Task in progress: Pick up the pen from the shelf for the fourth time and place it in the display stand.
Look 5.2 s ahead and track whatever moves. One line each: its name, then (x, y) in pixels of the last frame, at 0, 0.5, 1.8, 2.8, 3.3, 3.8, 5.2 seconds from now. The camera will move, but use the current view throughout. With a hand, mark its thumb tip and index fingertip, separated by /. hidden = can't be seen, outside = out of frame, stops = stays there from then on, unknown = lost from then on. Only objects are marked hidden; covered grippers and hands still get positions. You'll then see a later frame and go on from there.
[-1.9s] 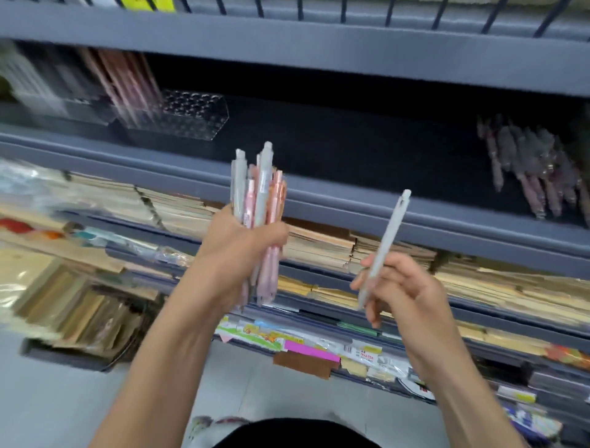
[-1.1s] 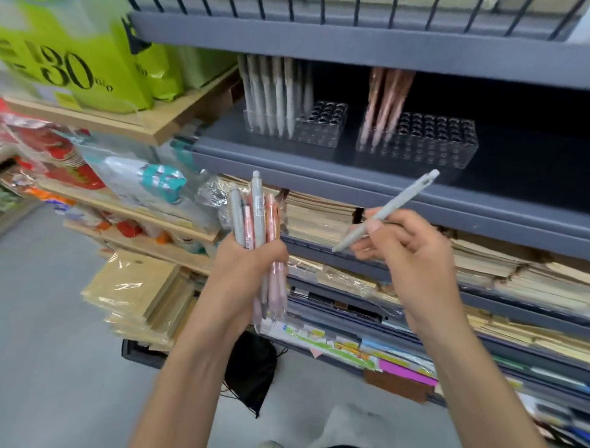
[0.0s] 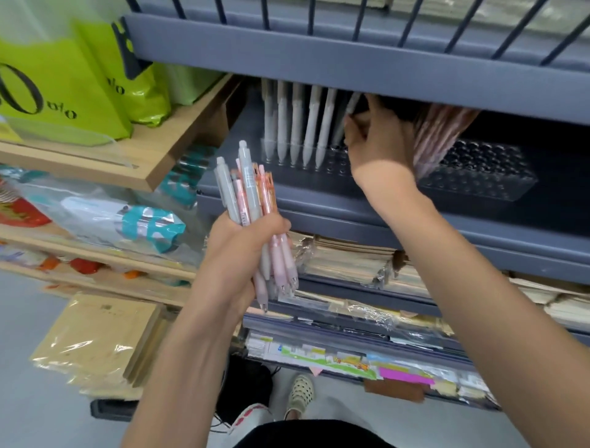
bunch of gray and pink pens: (257, 226) (248, 255) (309, 235) (321, 227) (313, 230) (313, 231) (330, 231)
pink patterned pen: hidden (279, 256) (386, 218) (456, 146) (450, 147) hidden hidden
pink patterned pen: hidden hidden hidden hidden hidden (338, 238) (356, 241)
left hand: (286, 222)/(278, 213) (291, 251)/(278, 237) (340, 245)/(347, 235) (354, 228)/(343, 217) (356, 231)/(336, 213) (357, 237)/(341, 217) (372, 232)/(351, 220)
right hand: (351, 116)/(355, 106) (343, 119)/(349, 117) (392, 200)/(397, 192) (464, 125)/(461, 139) (461, 121)/(460, 131) (369, 191)/(366, 198) (485, 112)/(472, 109)

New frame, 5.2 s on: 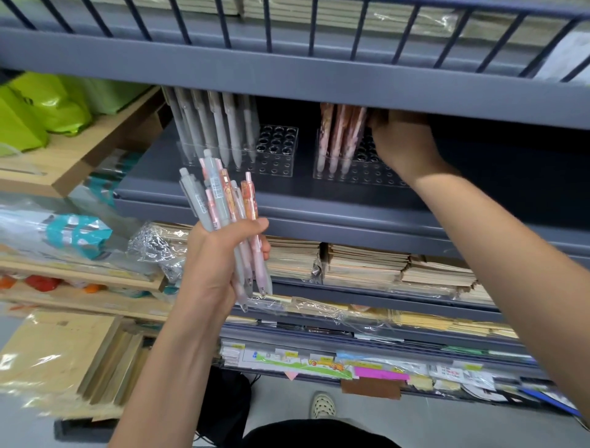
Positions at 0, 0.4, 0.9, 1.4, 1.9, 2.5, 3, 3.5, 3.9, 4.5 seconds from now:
bunch of gray and pink pens: (228, 224) (234, 227) (255, 229) (282, 227) (275, 224) (260, 229) (252, 230) (256, 232) (281, 232) (240, 233)
pink patterned pen: (255, 233) (264, 232) (286, 232) (348, 202) (404, 151) (384, 125) (364, 133) hidden hidden hidden
light gray pen: hidden hidden hidden hidden hidden hidden hidden (278, 241) (303, 243) (289, 214)
left hand: (266, 223)/(253, 214) (271, 225)/(259, 215) (296, 229)/(288, 216) (318, 234)/(312, 218) (304, 227)/(299, 208) (292, 229)/(285, 215) (285, 227)/(285, 220) (292, 233)/(286, 225) (317, 239)/(320, 226) (272, 229)/(272, 216)
right hand: (380, 108)/(374, 106) (378, 113)/(373, 115) (334, 165)/(331, 177) (379, 164)/(370, 166) (425, 144)/(422, 135) (407, 116)/(396, 116) (379, 114)/(376, 127) (384, 111)/(384, 119) (310, 195)/(311, 193) (306, 171)/(299, 174)

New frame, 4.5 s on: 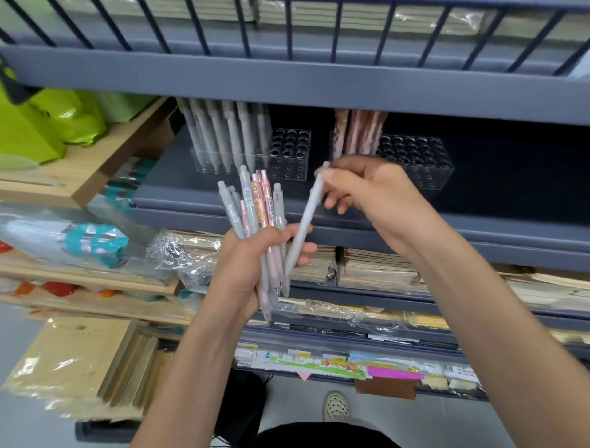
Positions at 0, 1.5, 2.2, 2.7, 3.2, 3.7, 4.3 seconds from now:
bunch of gray and pink pens: (257, 240) (169, 260) (174, 254) (182, 248) (194, 245) (191, 246) (187, 248)
light gray pen: (306, 220) (262, 134) stops
light gray pen: (281, 238) (191, 256) (200, 254) (240, 207) (263, 186) (292, 114) hidden
left hand: (290, 235)/(289, 222) (200, 250)/(214, 249) (210, 248)/(214, 239) (225, 241)/(218, 238) (229, 237)/(224, 231) (219, 228)/(215, 224) (207, 225)/(216, 225)
right hand: (323, 176)/(316, 179) (258, 121)/(271, 119) (201, 207)/(207, 208) (265, 162)/(261, 168) (268, 176)/(262, 178) (304, 121)/(291, 120) (289, 111)/(291, 112)

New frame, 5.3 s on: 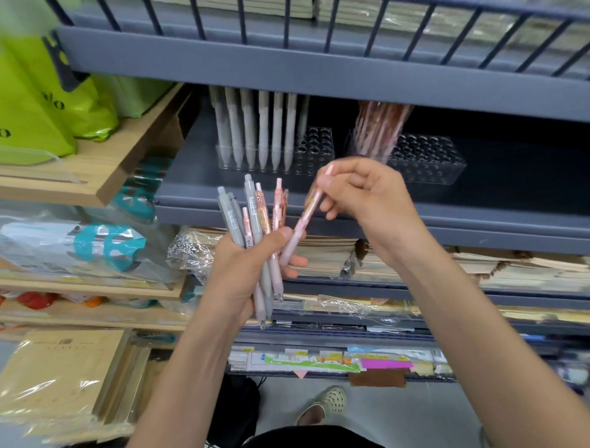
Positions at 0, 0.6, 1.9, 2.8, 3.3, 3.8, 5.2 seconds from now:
bunch of gray and pink pens: (255, 246) (288, 236) (281, 251) (248, 270) (258, 262) (253, 262) (243, 267)
pink patterned pen: (306, 216) (457, 147) hidden hidden hidden hidden hidden
pink patterned pen: (277, 226) (311, 215) (325, 236) (373, 184) (430, 139) (411, 140) (409, 140)
dark gray pen: hidden hidden hidden hidden hidden (277, 258) (287, 233)
pink patterned pen: hidden hidden (296, 238) (263, 255) (278, 249) (266, 248) (263, 252)
light gray pen: hidden hidden (286, 246) (256, 265) (263, 253) (258, 251) (253, 257)
left hand: (291, 230)/(288, 232) (317, 215)/(316, 214) (322, 242)/(313, 238) (287, 249)/(283, 250) (291, 239)/(292, 249) (279, 243)/(290, 247) (275, 247)/(281, 248)
right hand: (322, 182)/(322, 178) (476, 143)/(475, 137) (352, 181)/(347, 186) (370, 186)/(369, 175) (440, 133)/(441, 123) (422, 135)/(417, 128) (301, 195)/(300, 193)

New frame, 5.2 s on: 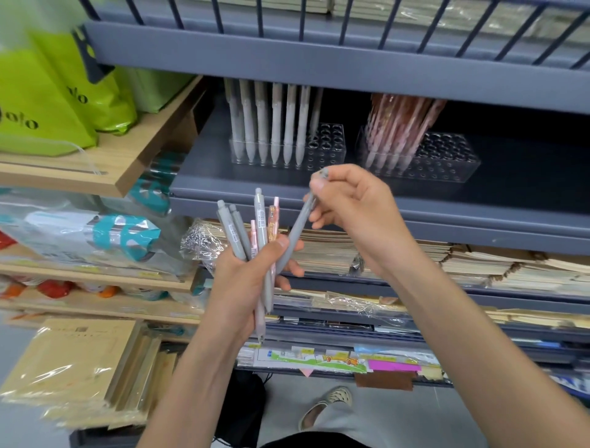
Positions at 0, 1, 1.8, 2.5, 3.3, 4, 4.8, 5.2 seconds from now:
bunch of gray and pink pens: (254, 259) (234, 266) (232, 266) (246, 275) (319, 259) (343, 240) (336, 243) (319, 255)
dark gray pen: (298, 226) (322, 117) (316, 121) hidden hidden hidden hidden hidden
pink patterned pen: (273, 245) (262, 249) (264, 249) (313, 217) (494, 125) (434, 121) hidden hidden
light gray pen: (264, 249) (243, 256) (242, 255) (260, 264) (331, 249) (356, 229) (359, 232) (352, 232)
pink patterned pen: hidden hidden hidden (254, 294) (323, 277) (349, 257) (344, 260) (331, 267)
left hand: (285, 239)/(291, 241) (264, 236)/(269, 249) (268, 242)/(264, 245) (288, 254)/(286, 257) (328, 235)/(335, 250) (358, 216)/(369, 236) (356, 222)/(372, 242) (350, 226)/(354, 238)
right hand: (312, 188)/(311, 187) (334, 99)/(335, 98) (328, 102)/(330, 100) (330, 193)/(329, 178) (510, 138)/(512, 131) (455, 115)/(445, 107) (422, 163)/(415, 164) (362, 197)/(363, 203)

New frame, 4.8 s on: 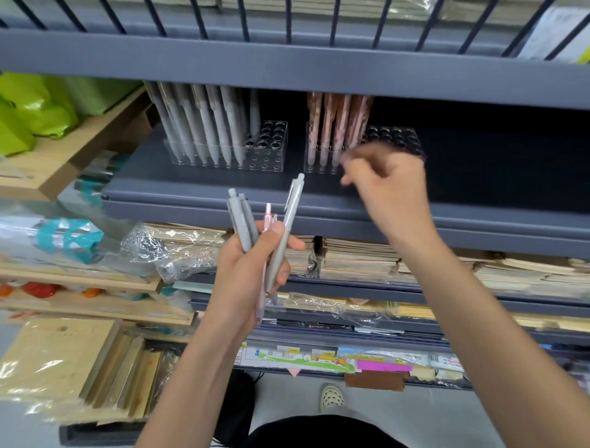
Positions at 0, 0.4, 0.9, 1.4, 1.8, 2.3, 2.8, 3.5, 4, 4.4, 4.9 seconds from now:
bunch of gray and pink pens: (257, 245) (234, 258) (172, 264) (158, 268) (145, 270) (134, 275) (134, 283) (244, 254) (264, 238) (276, 238) (252, 241)
light gray pen: (285, 233) (273, 233) (260, 164) (260, 109) (254, 117) (250, 123) stops
pink patterned pen: (265, 262) (247, 269) (185, 275) (169, 281) (160, 274) (165, 271) (197, 249) (437, 135) (377, 120) (367, 131) hidden
left hand: (278, 223)/(296, 243) (264, 228)/(274, 239) (199, 232)/(216, 243) (176, 247)/(182, 253) (163, 240)/(172, 246) (158, 252)/(166, 261) (166, 257)/(176, 282) (259, 234)/(266, 242) (285, 215)/(297, 215) (294, 221)/(310, 211) (279, 235)/(269, 236)
right hand: (347, 160)/(339, 161) (279, 197)/(287, 202) (260, 154)/(256, 152) (269, 104)/(262, 107) (254, 99)/(269, 104) (186, 194)/(187, 201) (217, 212)/(219, 209) (428, 155)/(434, 134) (401, 116)/(381, 118) (382, 115)/(379, 120) (325, 169)/(321, 175)

